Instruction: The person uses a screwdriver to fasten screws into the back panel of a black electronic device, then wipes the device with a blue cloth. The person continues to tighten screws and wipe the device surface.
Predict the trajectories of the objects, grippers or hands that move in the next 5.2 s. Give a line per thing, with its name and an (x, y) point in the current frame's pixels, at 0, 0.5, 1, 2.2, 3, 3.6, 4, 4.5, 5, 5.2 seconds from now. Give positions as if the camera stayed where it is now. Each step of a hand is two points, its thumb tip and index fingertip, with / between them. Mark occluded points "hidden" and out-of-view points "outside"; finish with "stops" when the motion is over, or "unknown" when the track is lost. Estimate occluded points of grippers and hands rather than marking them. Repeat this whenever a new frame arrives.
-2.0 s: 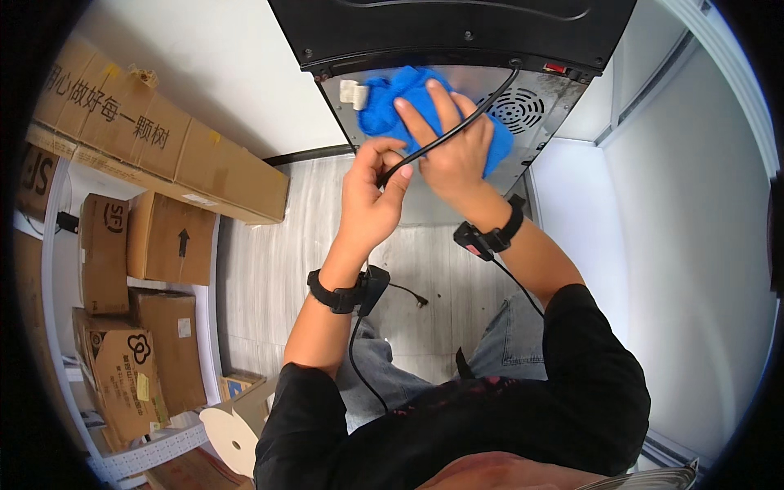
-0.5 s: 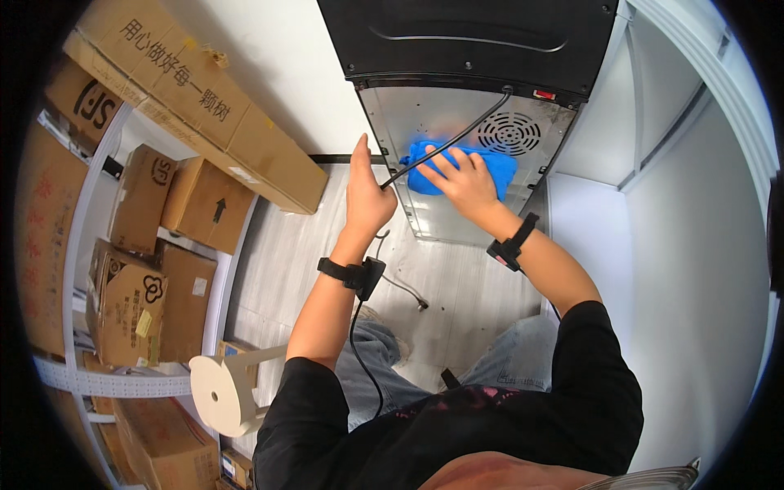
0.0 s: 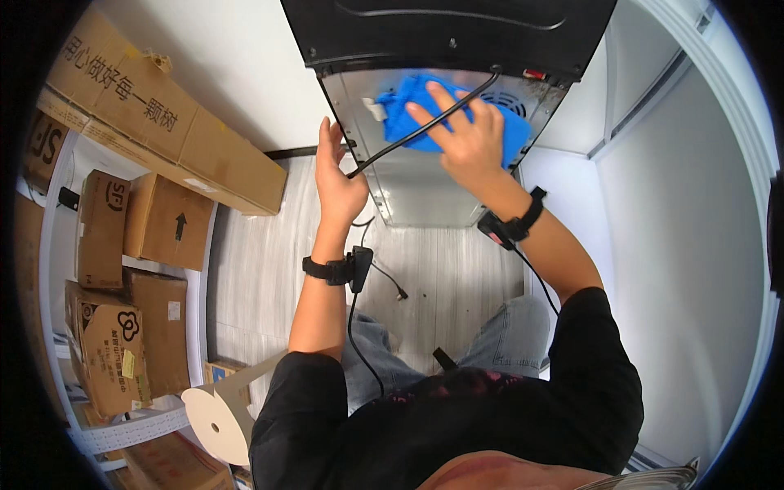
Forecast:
blue cloth: (451, 116) (407, 165) (426, 168) (434, 187) (414, 198) (462, 196) (476, 179) (463, 187) (425, 187) (423, 199)
left hand: (351, 172)/(327, 116) (344, 174)/(328, 116) (349, 178)/(362, 126) (348, 174)/(365, 124) (349, 174)/(364, 126) (343, 174)/(360, 123) (341, 175)/(358, 124) (344, 176)/(362, 130) stops
right hand: (445, 125)/(416, 106) (389, 178)/(371, 169) (412, 181)/(391, 171) (421, 195)/(404, 189) (405, 209)/(389, 202) (455, 200)/(434, 196) (468, 187)/(447, 183) (464, 191)/(441, 185) (415, 195)/(398, 186) (410, 207)/(395, 200)

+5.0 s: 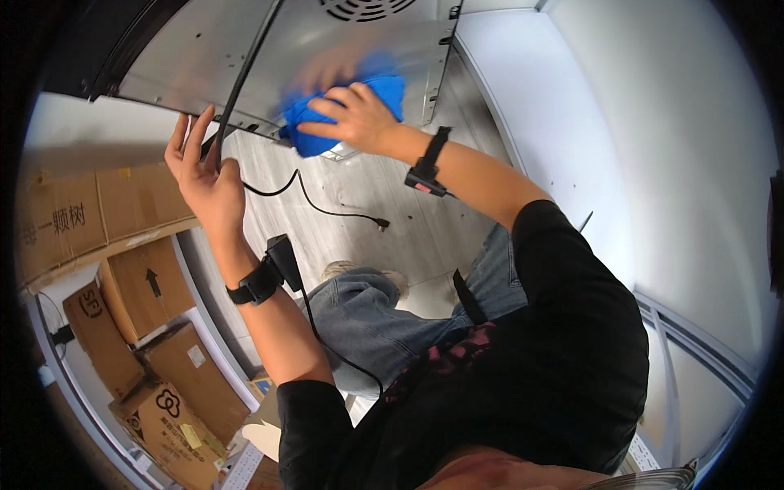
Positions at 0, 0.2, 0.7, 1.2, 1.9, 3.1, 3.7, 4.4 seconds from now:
blue cloth: (343, 110) (353, 121) (382, 102) (360, 143) (390, 100) (502, 128) (620, 255) (624, 262)
black power cord: (219, 157) (219, 154) (219, 147) (240, 154) (271, 157) (323, 118) stops
gray-handled screwdriver: (586, 224) (586, 224) (586, 224) (586, 224) (586, 224) (586, 224) (586, 224) (602, 242)
left hand: (222, 164)/(211, 108) (221, 160)/(213, 107) (219, 155)/(206, 111) (247, 145)/(185, 120) (288, 156)/(286, 156) (357, 191)/(346, 190) (526, 190)/(528, 183) (557, 175)/(556, 172)
right hand: (335, 125)/(308, 128) (341, 138)/(320, 140) (371, 111)/(345, 113) (357, 155)/(338, 156) (396, 107)/(372, 108) (507, 131)/(486, 111) (621, 258)/(638, 248) (567, 250)/(576, 257)

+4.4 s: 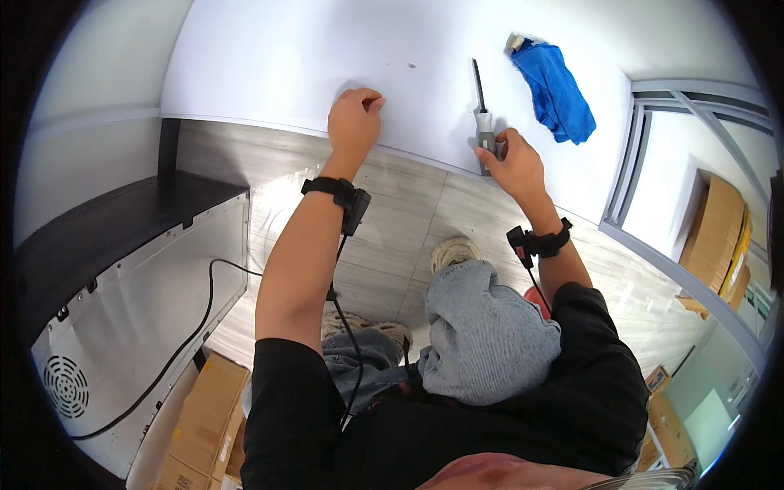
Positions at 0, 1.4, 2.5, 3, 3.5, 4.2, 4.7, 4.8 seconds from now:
gray-handled screwdriver: (484, 120) (115, 331) (198, 291) (192, 284) (177, 282) (177, 275) stops
small screw: hidden (92, 294) (182, 247) (159, 236) (137, 232) (138, 229) (125, 254) (128, 248)
left hand: (378, 100)/(375, 99) (93, 283)/(93, 280) (179, 240)/(191, 231) (158, 232)/(166, 224) (145, 230)/(149, 218) (148, 230)/(153, 214) stops
right hand: (481, 149)/(503, 141) (178, 319)/(131, 293) (268, 267)/(244, 240) (258, 279)/(240, 246) (228, 292)/(221, 259) (226, 285)/(220, 252) (215, 282)/(222, 253) (224, 284)/(226, 248)

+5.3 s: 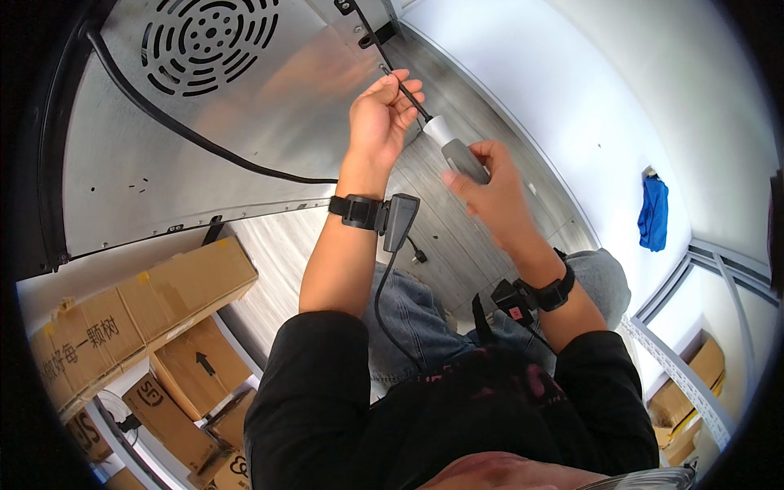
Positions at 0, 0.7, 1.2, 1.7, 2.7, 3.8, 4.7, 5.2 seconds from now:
gray-handled screwdriver: (436, 129) (432, 130) (432, 129) (433, 128) (434, 128) (606, 126) (631, 207) (615, 208)
left hand: (389, 77)/(406, 74) (389, 80)/(406, 78) (390, 79)/(407, 78) (391, 80)/(406, 77) (392, 82)/(395, 66) (558, 136)/(563, 115) (562, 193)/(563, 187) (549, 209)/(550, 203)
right hand: (450, 171)/(468, 157) (459, 154)/(459, 165) (443, 176)/(467, 153) (451, 176)/(476, 140) (455, 168)/(469, 152) (582, 140)/(571, 143) (615, 217)/(614, 214) (599, 218)/(605, 221)

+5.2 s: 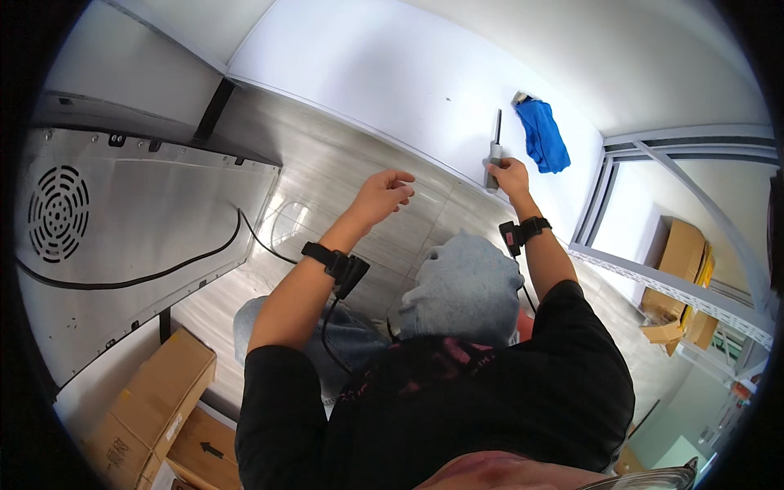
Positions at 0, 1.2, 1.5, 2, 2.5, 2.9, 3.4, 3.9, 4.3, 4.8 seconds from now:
blue cloth: (543, 135) (537, 91) (283, 69) hidden hidden hidden hidden hidden hidden hidden
left hand: (409, 188)/(413, 181) (397, 149)/(398, 133) (296, 116)/(261, 58) unknown
right hand: (488, 166)/(499, 166) (538, 95)/(552, 65) (364, 108)/(348, 14) unknown

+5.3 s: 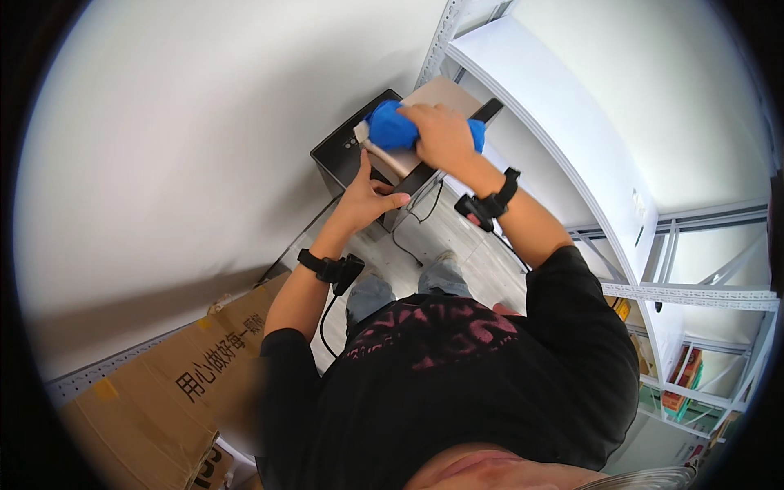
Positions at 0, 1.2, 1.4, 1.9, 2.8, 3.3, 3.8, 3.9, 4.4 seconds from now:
blue cloth: (404, 127) (466, 104) (491, 88) (430, 162) (491, 96) (479, 96) (457, 152) (456, 152) (483, 105)
left hand: (407, 198)/(368, 157) (404, 198)/(361, 152) (404, 197)/(362, 151) (400, 197)/(377, 155) (431, 179)/(420, 139) (465, 130)/(450, 103) (469, 130)/(458, 102) stops
right hand: (423, 132)/(405, 112) (484, 113)/(474, 89) (499, 103)/(497, 80) (447, 177)/(435, 148) (498, 107)/(494, 83) (489, 109)/(480, 83) (459, 162)/(459, 143) (459, 163)/(458, 144) (492, 118)/(487, 88)

